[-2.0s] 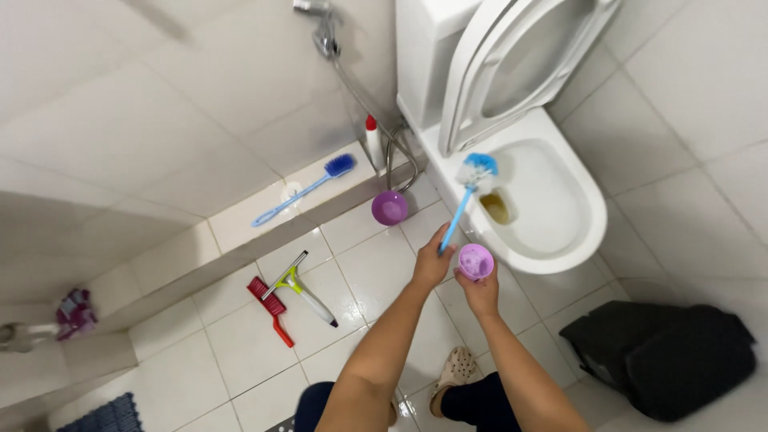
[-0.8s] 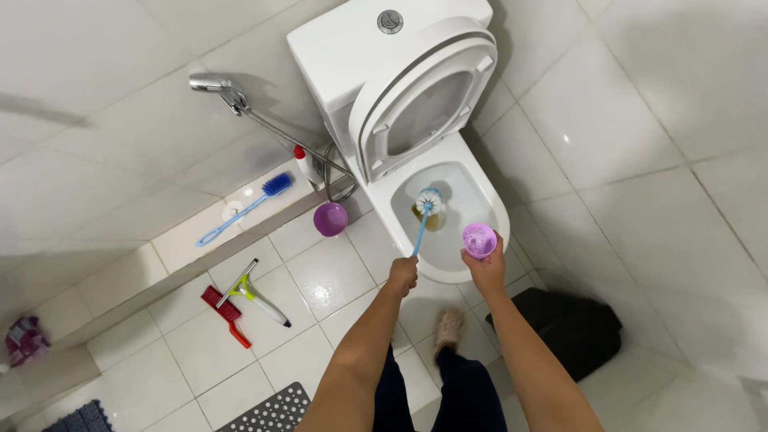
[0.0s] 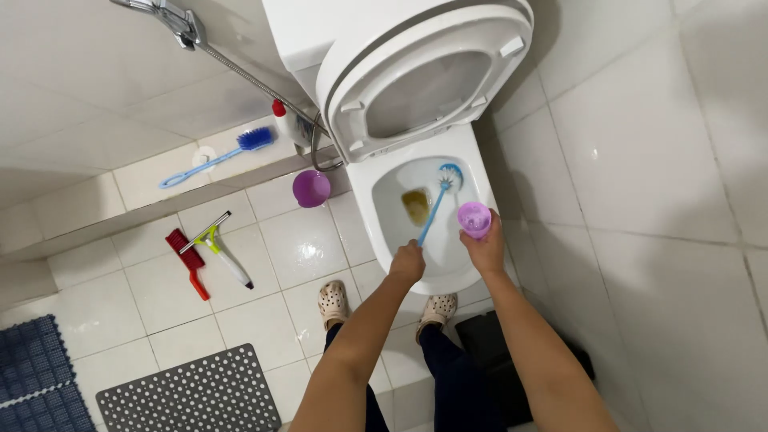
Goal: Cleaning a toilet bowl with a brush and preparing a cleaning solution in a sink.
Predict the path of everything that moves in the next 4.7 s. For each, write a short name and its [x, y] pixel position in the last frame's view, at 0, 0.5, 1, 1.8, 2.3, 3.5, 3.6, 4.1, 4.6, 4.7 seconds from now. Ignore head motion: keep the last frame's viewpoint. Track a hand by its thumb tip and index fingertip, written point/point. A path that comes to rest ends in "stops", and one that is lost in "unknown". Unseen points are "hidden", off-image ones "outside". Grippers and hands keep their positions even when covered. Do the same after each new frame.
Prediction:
toilet brush with round blue and white head: [438, 203] [408, 223] [436, 208] [457, 180] [363, 210] [422, 299] [446, 284] [467, 293] [469, 264] [472, 277]
light purple plastic cup: [474, 220] [469, 208] [488, 194] [498, 192] [433, 201] [487, 324] [494, 314] [516, 272] [523, 267] [523, 266]
left hand: [418, 248]/[414, 244] [401, 276]/[406, 276] [416, 252]/[416, 241] [419, 232]/[420, 218] [319, 263]/[324, 246] [367, 343]/[374, 325] [390, 324]/[397, 307] [426, 346]/[427, 335] [455, 311]/[454, 317] [457, 324]/[459, 325]
right hand: [460, 230]/[483, 206] [461, 222]/[480, 192] [469, 210]/[494, 182] [488, 211]/[515, 183] [422, 217]/[450, 191] [468, 333]/[504, 324] [478, 323]/[514, 316] [505, 280]/[534, 267] [507, 275]/[534, 258] [505, 275]/[531, 258]

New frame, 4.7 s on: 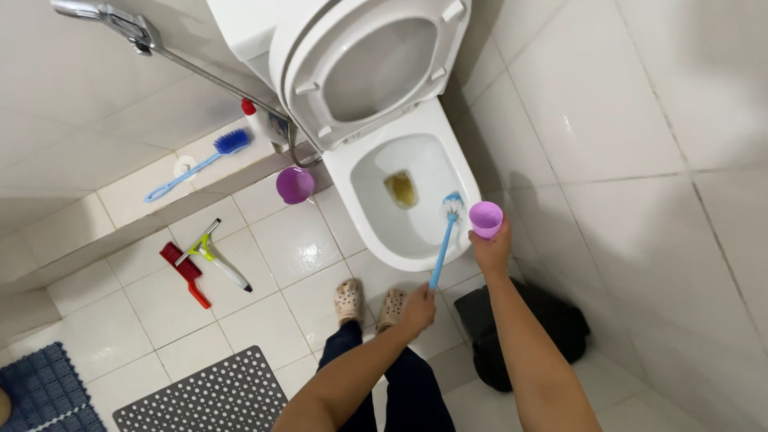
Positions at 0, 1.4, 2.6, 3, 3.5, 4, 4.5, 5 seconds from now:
toilet brush with round blue and white head: [444, 241] [396, 265] [422, 199] [447, 233] [380, 210] [355, 165] [369, 146] [298, 202]
light purple plastic cup: [486, 220] [472, 266] [478, 228] [492, 242] [471, 247] [409, 199] [385, 183] [358, 194]
left hand: [434, 290]/[437, 291] [372, 305]/[379, 289] [423, 237]/[417, 227] [436, 274]/[436, 262] [360, 259]/[358, 252] [320, 208]/[327, 194] [337, 191]/[344, 178] [270, 254]/[273, 240]
right hand: [470, 231]/[493, 210] [457, 276]/[473, 257] [456, 238]/[479, 219] [469, 254]/[496, 233] [450, 261]/[479, 234] [390, 213]/[418, 187] [366, 202]/[394, 175] [352, 213]/[370, 181]

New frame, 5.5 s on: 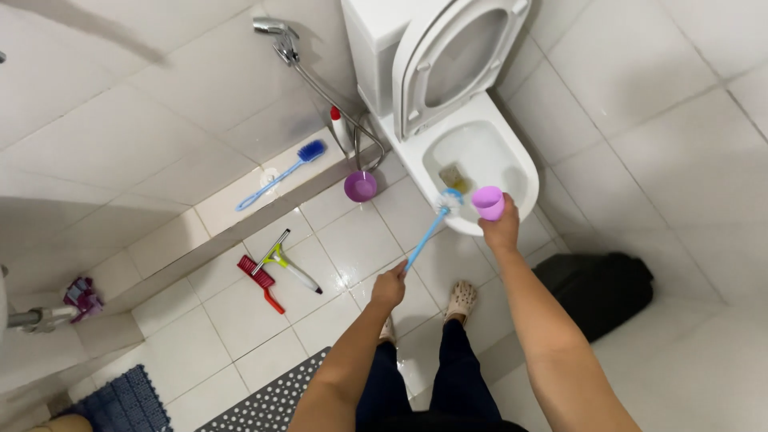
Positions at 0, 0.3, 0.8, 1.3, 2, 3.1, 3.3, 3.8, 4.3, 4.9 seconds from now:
toilet brush with round blue and white head: [432, 230] [459, 236] [441, 212] [461, 140] [527, 34] [580, 9] [562, 43] [512, 64] [435, 133] [414, 124]
light purple plastic cup: [488, 203] [511, 233] [513, 227] [543, 144] [596, 1] outside [634, 9] [592, 60] [536, 105] [512, 111]
left hand: [403, 272]/[404, 262] [424, 275]/[420, 271] [413, 272]/[407, 263] [430, 218]/[425, 207] [486, 139]/[483, 120] [536, 87]/[533, 73] [527, 100]/[527, 86] [479, 122]/[480, 109] [400, 170]/[403, 161] [374, 191]/[374, 180]
right hand: [479, 222]/[500, 194] [489, 245]/[519, 222] [489, 243]/[523, 216] [521, 168]/[554, 128] [584, 30]/outside [614, 14]/outside [614, 34]/outside [570, 79]/[603, 48] [513, 121]/[542, 91] [488, 129]/[520, 100]

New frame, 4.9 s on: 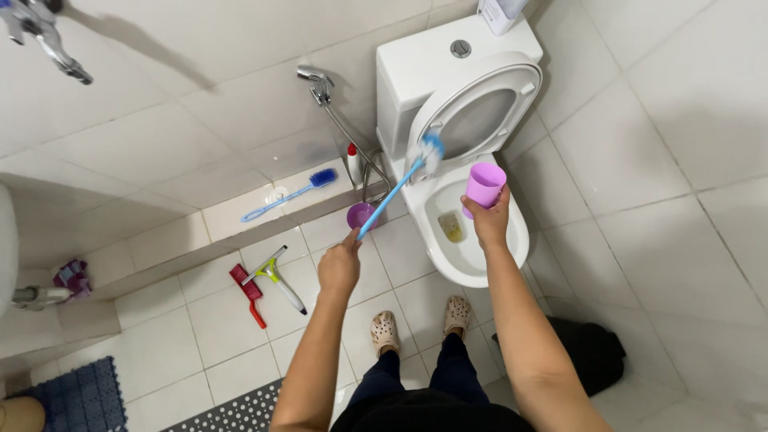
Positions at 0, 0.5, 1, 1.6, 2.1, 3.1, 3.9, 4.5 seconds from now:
toilet brush with round blue and white head: [398, 187] [410, 179] [437, 149] [494, 120] [501, 137] [403, 208] [420, 271] [453, 332]
light purple plastic cup: [485, 186] [495, 179] [525, 103] [539, 85] [541, 88] [491, 216] [508, 304] [546, 341]
left hand: [357, 243]/[357, 232] [367, 246]/[368, 233] [405, 216]/[403, 204] [455, 180]/[451, 174] [470, 194]/[465, 186] [361, 268]/[358, 263] [389, 313]/[391, 298] [430, 348]/[433, 333]
right hand: [463, 199]/[492, 177] [471, 194]/[503, 169] [515, 126]/[531, 87] [539, 107]/[553, 66] [537, 110]/[555, 71] [467, 231]/[495, 207] [482, 319]/[509, 293] [517, 350]/[544, 329]

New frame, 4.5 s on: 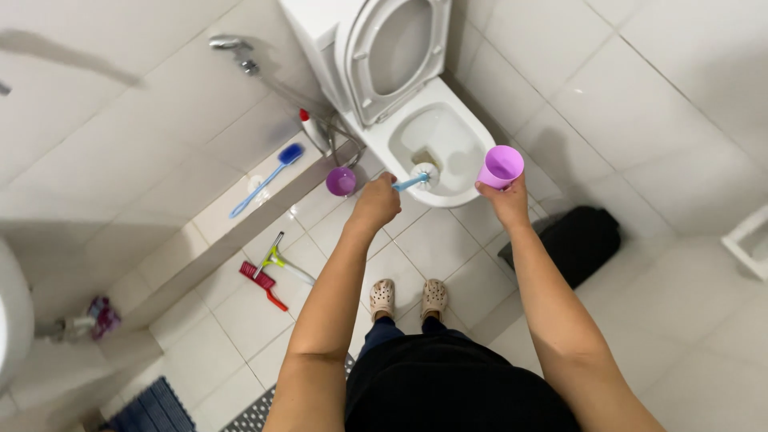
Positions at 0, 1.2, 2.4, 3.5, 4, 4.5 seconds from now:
toilet brush with round blue and white head: [414, 181] [386, 124] [392, 138] [326, 173] stops
light purple plastic cup: [500, 168] [429, 99] [445, 53] [338, 183] [310, 203] [301, 209]
blue flat-headed brush with loop handle: [268, 181] [268, 181] [268, 181] [268, 181] [268, 181] [289, 207]
left hand: [391, 190]/[394, 181] [383, 90]/[382, 89] [394, 83]/[388, 82] [306, 191]/[309, 194] [293, 214]/[293, 211] [284, 224]/[286, 224]
right hand: [476, 183]/[498, 160] [413, 126]/[427, 94] [440, 82]/[438, 55] [335, 200]/[340, 181] [307, 215]/[313, 200] [298, 221]/[305, 207]

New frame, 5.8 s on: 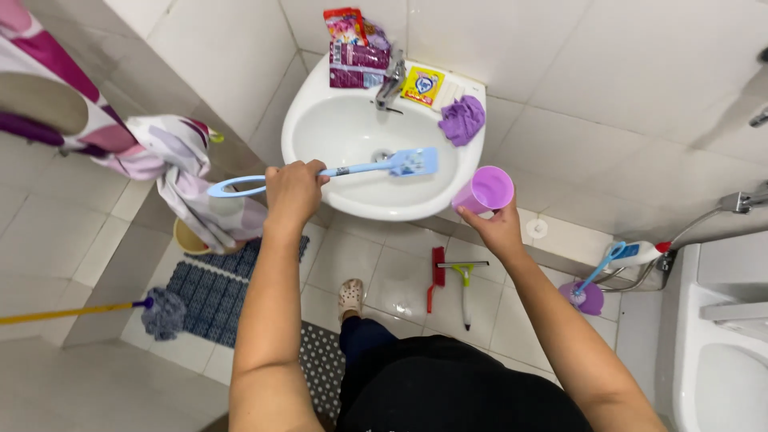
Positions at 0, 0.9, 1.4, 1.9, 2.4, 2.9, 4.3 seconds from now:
light purple plastic cup: [486, 191] [378, 134] [377, 124] [374, 127] [374, 127] [377, 132] [383, 133]
blue flat-headed brush with loop handle: [330, 173] [222, 14] stops
white soap bar: [449, 96] [447, 89] [448, 79] [418, 113] [395, 117] [387, 124] [393, 127]
chrome sink faucet lever: [396, 67] [396, 67] [396, 67] [396, 67] [399, 55] stops
left hand: [326, 174]/[322, 173] [381, 155]/[382, 120] [378, 149]/[378, 115] [354, 124]/[355, 103] [410, 67]/[406, 65] [373, 121]/[379, 107] [387, 151]/[386, 112]
right hand: [460, 209]/[484, 179] [449, 94]/[458, 79] [440, 88]/[469, 82] [435, 103]/[418, 112] [390, 123]/[402, 103] [397, 114]/[395, 114] [405, 115]/[405, 120]

